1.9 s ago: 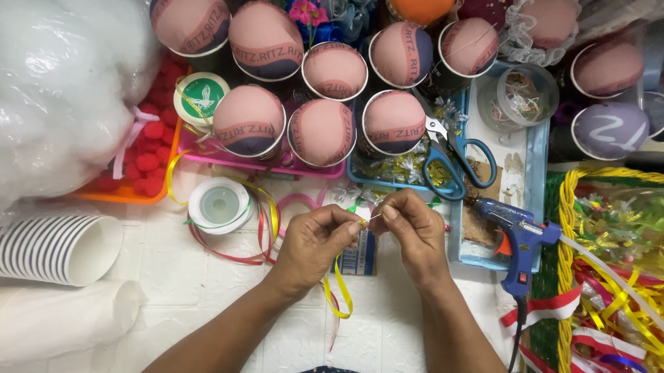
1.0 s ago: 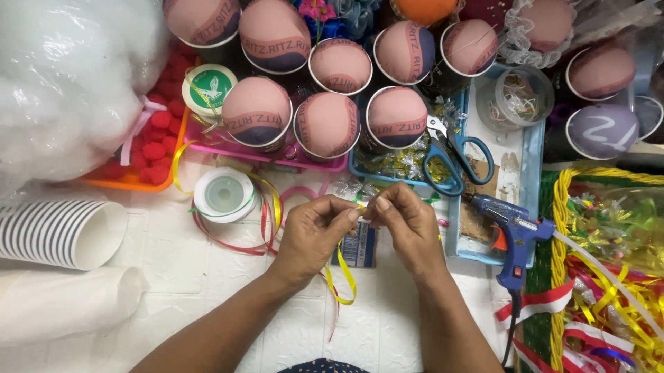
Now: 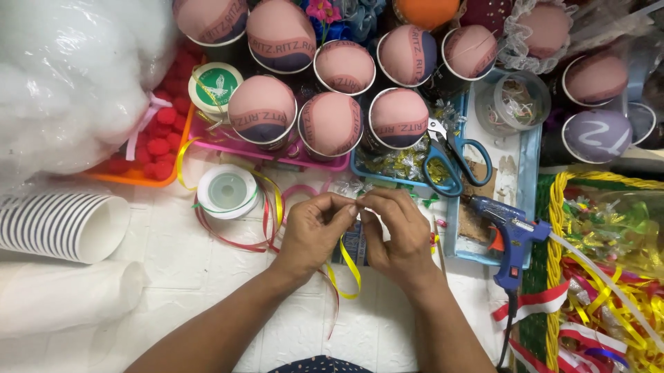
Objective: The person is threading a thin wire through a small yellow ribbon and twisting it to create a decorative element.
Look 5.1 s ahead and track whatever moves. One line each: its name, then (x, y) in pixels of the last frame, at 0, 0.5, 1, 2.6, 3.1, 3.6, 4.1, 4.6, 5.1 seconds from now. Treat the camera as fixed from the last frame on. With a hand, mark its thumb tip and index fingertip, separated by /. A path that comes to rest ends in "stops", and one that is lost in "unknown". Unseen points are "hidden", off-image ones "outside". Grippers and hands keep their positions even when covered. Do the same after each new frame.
thin yellow ribbon: (349, 261) (349, 257) (347, 252) (352, 242) (353, 258) stops
thin wire-like needle with thread: (377, 212) (383, 215) (473, 217) hidden (372, 207) (376, 212) (375, 207) (374, 202) (374, 197)
left hand: (357, 208)/(362, 205) (356, 207)/(360, 205) (345, 198)/(351, 197) (343, 198)/(349, 196) (357, 208)/(362, 203) (362, 212)/(369, 208) (364, 217)/(370, 213) (357, 218)/(364, 220) (357, 212)/(365, 215)
right hand: (366, 208)/(356, 199) (403, 218)/(398, 216) (488, 211)/(484, 209) outside/(656, 372) (385, 211)/(373, 200) (376, 211)/(368, 207) (379, 210)/(375, 214) (373, 211)/(365, 218) (379, 210)/(370, 212)

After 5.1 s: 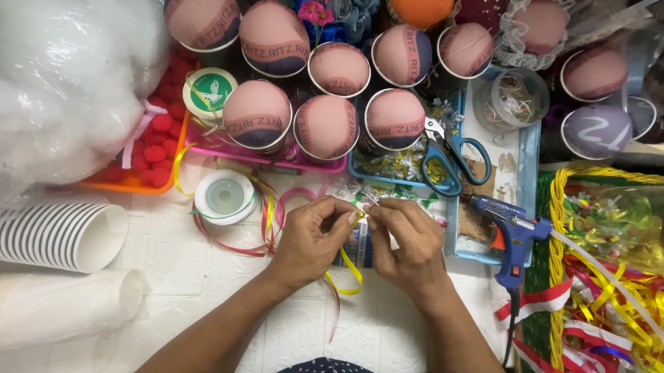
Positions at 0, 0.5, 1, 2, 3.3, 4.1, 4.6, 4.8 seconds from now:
thin wire-like needle with thread: (369, 199) (371, 197) hidden hidden (373, 204) (373, 214) (373, 221) (373, 223)
right hand: (375, 212)/(366, 214) (376, 216)/(365, 207) (369, 215)/(364, 217) (372, 213)/(371, 221) (377, 216)/(366, 216) (370, 217)/(369, 220) (371, 224)/(368, 220) (387, 219)/(372, 214)

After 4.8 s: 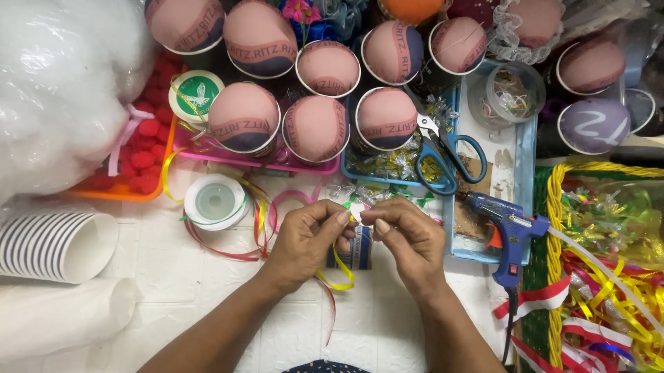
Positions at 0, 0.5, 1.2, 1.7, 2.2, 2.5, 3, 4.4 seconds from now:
thin wire-like needle with thread: (365, 225) (361, 223) (356, 220) (355, 222) (358, 221) (358, 222) (356, 223) (350, 218)
right hand: (380, 220)/(365, 216) (369, 226)/(355, 209) (372, 221)/(362, 222) (370, 221)/(358, 223) (373, 220)/(362, 223) (372, 221)/(361, 224) (371, 221)/(359, 224) (358, 223)/(355, 208)

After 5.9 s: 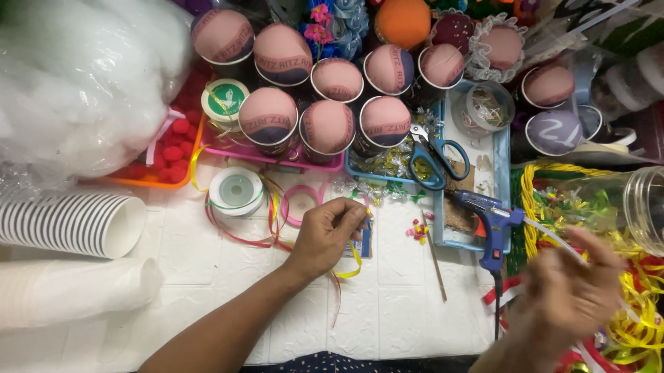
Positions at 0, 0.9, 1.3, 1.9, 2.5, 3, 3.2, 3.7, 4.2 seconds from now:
thin yellow ribbon: (356, 254) (354, 257) (356, 257) (363, 255) (367, 253) (372, 225) (368, 252) (365, 258) (363, 258)
left hand: (360, 208)/(365, 218) (363, 214)/(368, 226) (367, 219)/(371, 220) (370, 225)/(375, 217) (373, 220)/(373, 219) (379, 228)/(377, 229) (369, 220)/(370, 218) stops
right hand: (542, 261)/(567, 236) (377, 215)/(370, 218) (381, 213)/(377, 219) (382, 214)/(380, 219) (383, 211)/(379, 217) (381, 218)/(375, 223) (382, 218)/(376, 224) (378, 216)/(373, 221) (377, 220)/(376, 225)

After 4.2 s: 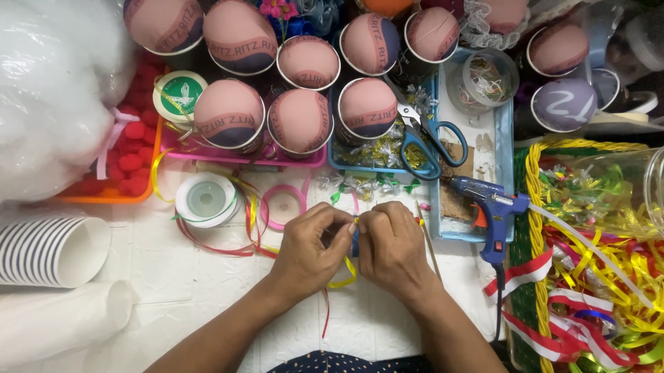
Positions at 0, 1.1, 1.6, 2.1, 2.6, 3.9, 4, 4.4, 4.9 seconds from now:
thin yellow ribbon: (350, 265) (339, 255) (340, 262) (340, 264) (345, 264) (342, 254) (340, 254) (338, 261) (347, 256)
left hand: (350, 223)/(354, 224) (338, 209)/(346, 211) (343, 212)/(351, 215) (352, 218)/(356, 218) (344, 220)/(352, 223) (341, 210)/(352, 213) (339, 210)/(350, 213) (343, 211)/(350, 216) (348, 217)/(354, 219)
right hand: (364, 222)/(362, 228) (358, 218)/(347, 207) (360, 215)/(353, 211) (366, 214)/(364, 219) (357, 216)/(354, 220) (359, 213)/(352, 213) (359, 215)/(352, 214) (360, 215)/(352, 215) (364, 214)/(362, 218)

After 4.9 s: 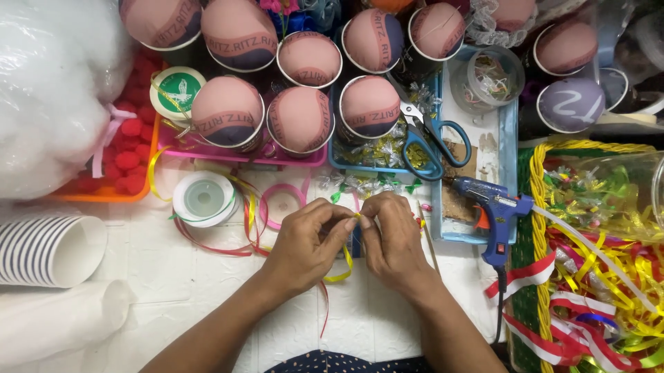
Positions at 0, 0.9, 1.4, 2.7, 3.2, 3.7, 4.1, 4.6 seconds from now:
thin yellow ribbon: (348, 257) (347, 255) (337, 254) (337, 257) (322, 252) (318, 261) (242, 229) (322, 247)
thin wire-like needle with thread: hidden hidden (351, 211) hidden (427, 209) (345, 230) (405, 235) (485, 216)
left hand: (349, 218)/(355, 219) (341, 218)/(349, 219) (341, 212)/(351, 211) (345, 211)/(348, 218) (325, 199)/(330, 207) (328, 214)/(333, 224) (249, 166)/(258, 178) (330, 194)/(341, 208)
right hand: (365, 215)/(362, 218) (360, 219)/(347, 215) (359, 215)/(353, 214) (359, 222)/(348, 219) (433, 211)/(425, 198) (344, 250)/(336, 241) (426, 251)/(414, 254) (469, 217)/(465, 216)

